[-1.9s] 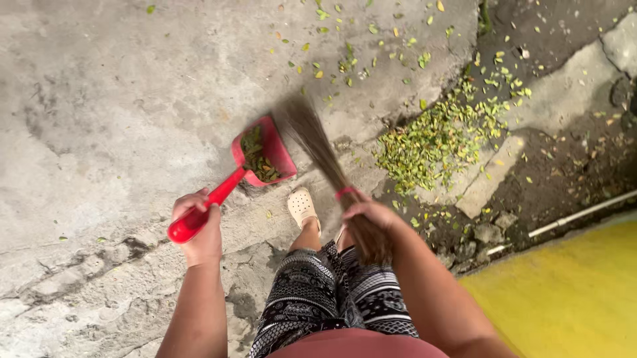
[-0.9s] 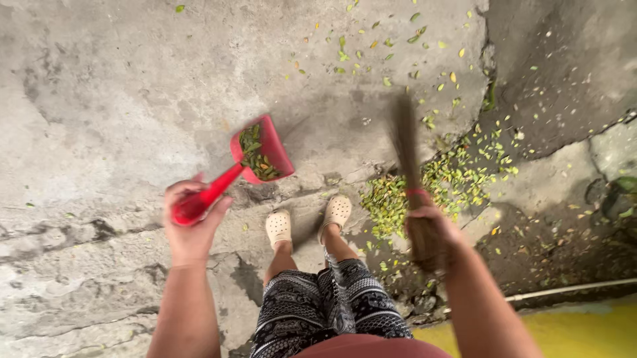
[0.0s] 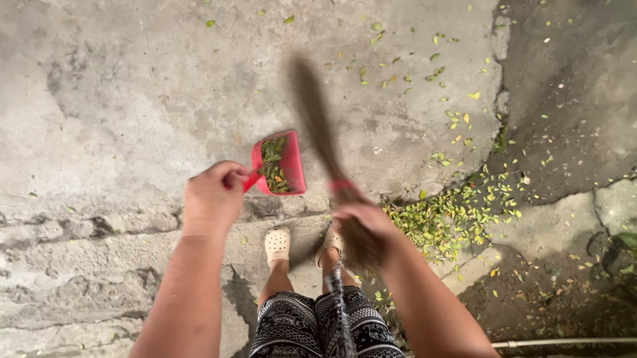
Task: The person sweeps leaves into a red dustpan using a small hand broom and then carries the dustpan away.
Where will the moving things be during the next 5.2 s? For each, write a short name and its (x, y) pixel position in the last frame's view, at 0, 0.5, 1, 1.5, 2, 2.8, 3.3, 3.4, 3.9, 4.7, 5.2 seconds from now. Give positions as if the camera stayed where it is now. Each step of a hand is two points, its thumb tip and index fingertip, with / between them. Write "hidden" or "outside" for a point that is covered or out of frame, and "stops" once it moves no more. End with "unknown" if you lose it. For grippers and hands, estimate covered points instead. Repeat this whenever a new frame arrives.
red long-handled dustpan: (273, 167) (278, 160) (293, 156) (267, 150) (256, 140) (292, 157) (312, 183) (315, 190) (414, 209) (445, 244) (493, 273)
brown stick hand broom: (334, 171) (452, 181) (347, 103) (360, 125) (368, 88) (433, 197) (417, 261) (420, 296) (411, 296) (448, 323) (471, 310)
left hand: (235, 176)/(246, 172) (260, 172)/(272, 174) (254, 168)/(265, 170) (253, 170)/(265, 174) (239, 169)/(250, 171) (251, 161)/(261, 159) (270, 185)/(254, 196) (275, 179)/(256, 195) (383, 186)/(365, 201) (427, 217)/(414, 215) (480, 251)/(479, 258)
right hand: (344, 216)/(347, 194) (439, 196)/(432, 197) (354, 133)/(351, 127) (360, 161)/(363, 145) (367, 108)/(363, 108) (415, 225)/(420, 207) (399, 294)/(414, 270) (403, 332)/(420, 306) (399, 333)/(400, 307) outside/(451, 330) (463, 342)/(467, 317)

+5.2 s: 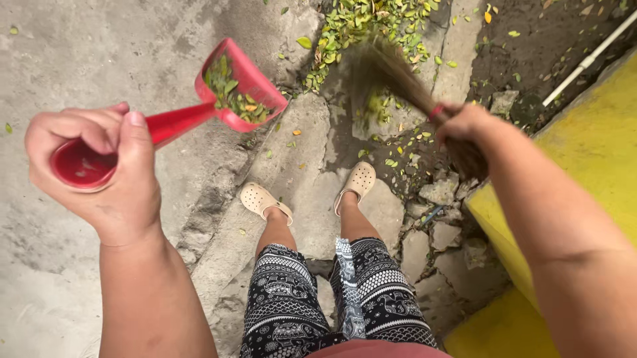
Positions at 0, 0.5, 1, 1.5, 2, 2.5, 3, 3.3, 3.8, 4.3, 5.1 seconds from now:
red long-handled dustpan: (223, 103) (294, 17) outside outside outside outside outside outside outside outside outside
brown stick hand broom: (426, 104) (422, 211) (419, 202) (414, 201) (412, 153) (370, 162) (400, 150) (404, 58) (414, 133) (435, 116) (471, 105)
left hand: (128, 115)/(99, 138) (210, 22)/(188, 41) outside outside outside outside outside outside outside outside outside
right hand: (439, 146)/(435, 114) (418, 198)/(410, 204) (401, 212)/(408, 201) (395, 212)/(401, 203) (402, 199)/(426, 166) (401, 189)/(388, 162) (431, 184)/(408, 148) (423, 96)/(412, 73) (441, 155)/(422, 126) (470, 128)/(449, 102) (470, 95)/(452, 104)

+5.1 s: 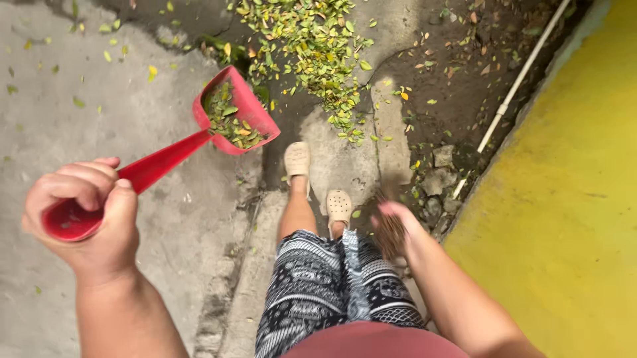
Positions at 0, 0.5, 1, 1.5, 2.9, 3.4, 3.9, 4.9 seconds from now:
red long-handled dustpan: (217, 127) (261, 27) outside outside outside outside outside (133, 293)
brown stick hand broom: (388, 211) (411, 197) (431, 157) (458, 115) (430, 33) (417, 34) outside (249, 137)
left hand: (119, 182)/(97, 210) (148, 60)/(113, 81) (198, 18)/(165, 27) outside outside outside outside (145, 350)/outside
right hand: (382, 208)/(376, 209) (394, 205)/(396, 200) (417, 182)/(423, 166) (455, 142)/(453, 126) (431, 58)/(438, 38) (417, 54)/(419, 41) outside (268, 145)/(272, 136)

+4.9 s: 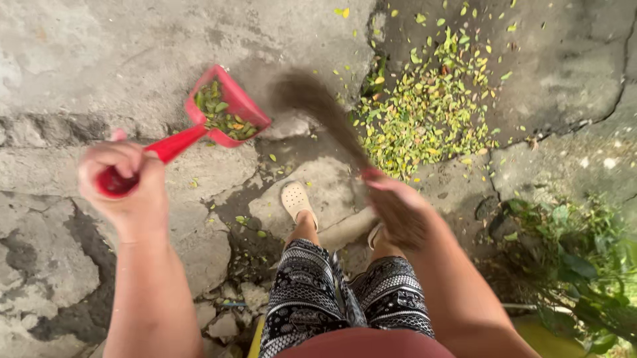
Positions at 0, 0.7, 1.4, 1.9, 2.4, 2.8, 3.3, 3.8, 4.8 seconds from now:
red long-handled dustpan: (212, 122) (206, 47) outside outside outside outside outside outside outside
brown stick hand broom: (361, 164) (416, 126) (417, 75) (363, 26) outside outside outside outside (386, 100)
left hand: (149, 153)/(133, 170) (163, 79)/(143, 91) outside outside outside outside outside outside outside
right hand: (369, 189)/(362, 178) (407, 149)/(400, 138) (401, 93)/(400, 88) (360, 39)/(355, 39) outside outside outside (349, 1)/outside (381, 124)/(393, 109)

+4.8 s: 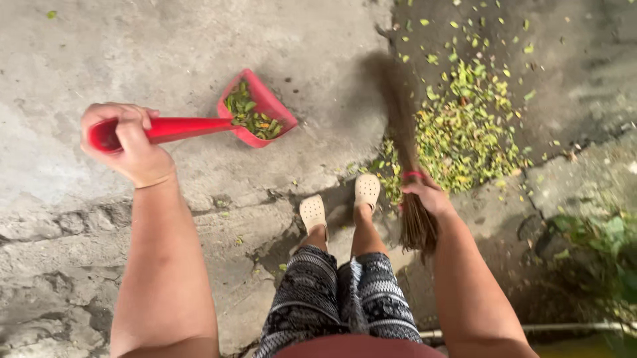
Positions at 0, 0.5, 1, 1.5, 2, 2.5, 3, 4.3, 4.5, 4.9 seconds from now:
red long-handled dustpan: (240, 119) (343, 130) (471, 145) (515, 163) (534, 177) (591, 187) (596, 167) outside (625, 151) outside
brown stick hand broom: (408, 164) (409, 297) (450, 266) (471, 239) (496, 238) (506, 322) (513, 303) (579, 271) (543, 226) (616, 256)
left hand: (128, 115)/(122, 114) (235, 143)/(231, 145) (370, 174)/(363, 187) (442, 199)/(426, 201) (483, 200)/(463, 200) (562, 203)/(541, 197) (584, 143)/(570, 137) outside/(617, 131) (626, 141)/(603, 141) outside/(627, 182)
right hand: (406, 191)/(415, 168) (419, 323)/(418, 296) (459, 301)/(450, 270) (475, 271)/(476, 242) (494, 271)/(488, 252) (501, 322)/(492, 315) (503, 319)/(499, 302) (559, 275)/(564, 265) (542, 244)/(544, 231) (598, 261)/(596, 250)

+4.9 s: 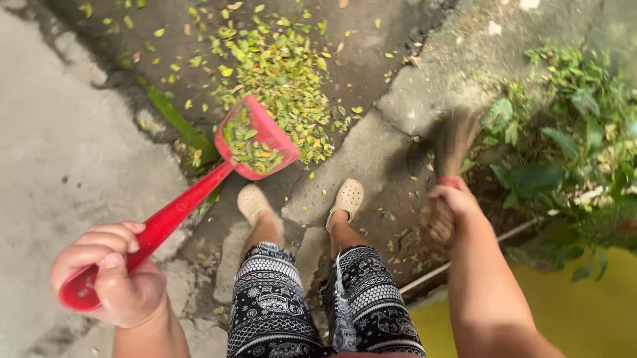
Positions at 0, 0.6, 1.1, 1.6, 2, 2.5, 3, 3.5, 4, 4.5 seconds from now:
red long-handled dustpan: (236, 159) (226, 153) (122, 185) (139, 156) (154, 172) (142, 131) outside outside outside outside
brown stick hand broom: (449, 175) (392, 134) (393, 138) (374, 68) outside outside outside outside outside outside
left hand: (111, 256)/(113, 260) (137, 252)/(138, 255) (93, 238)/(74, 250) (156, 232)/(129, 257) (181, 255)/(164, 290) (168, 211)/(145, 244) outside outside outside (114, 11)/(104, 10)
right hand: (425, 195)/(435, 174) (389, 149)/(392, 129) (396, 175)/(402, 131) (405, 106)/(390, 76) (459, 4)/outside (376, 2)/outside outside outside outside outside

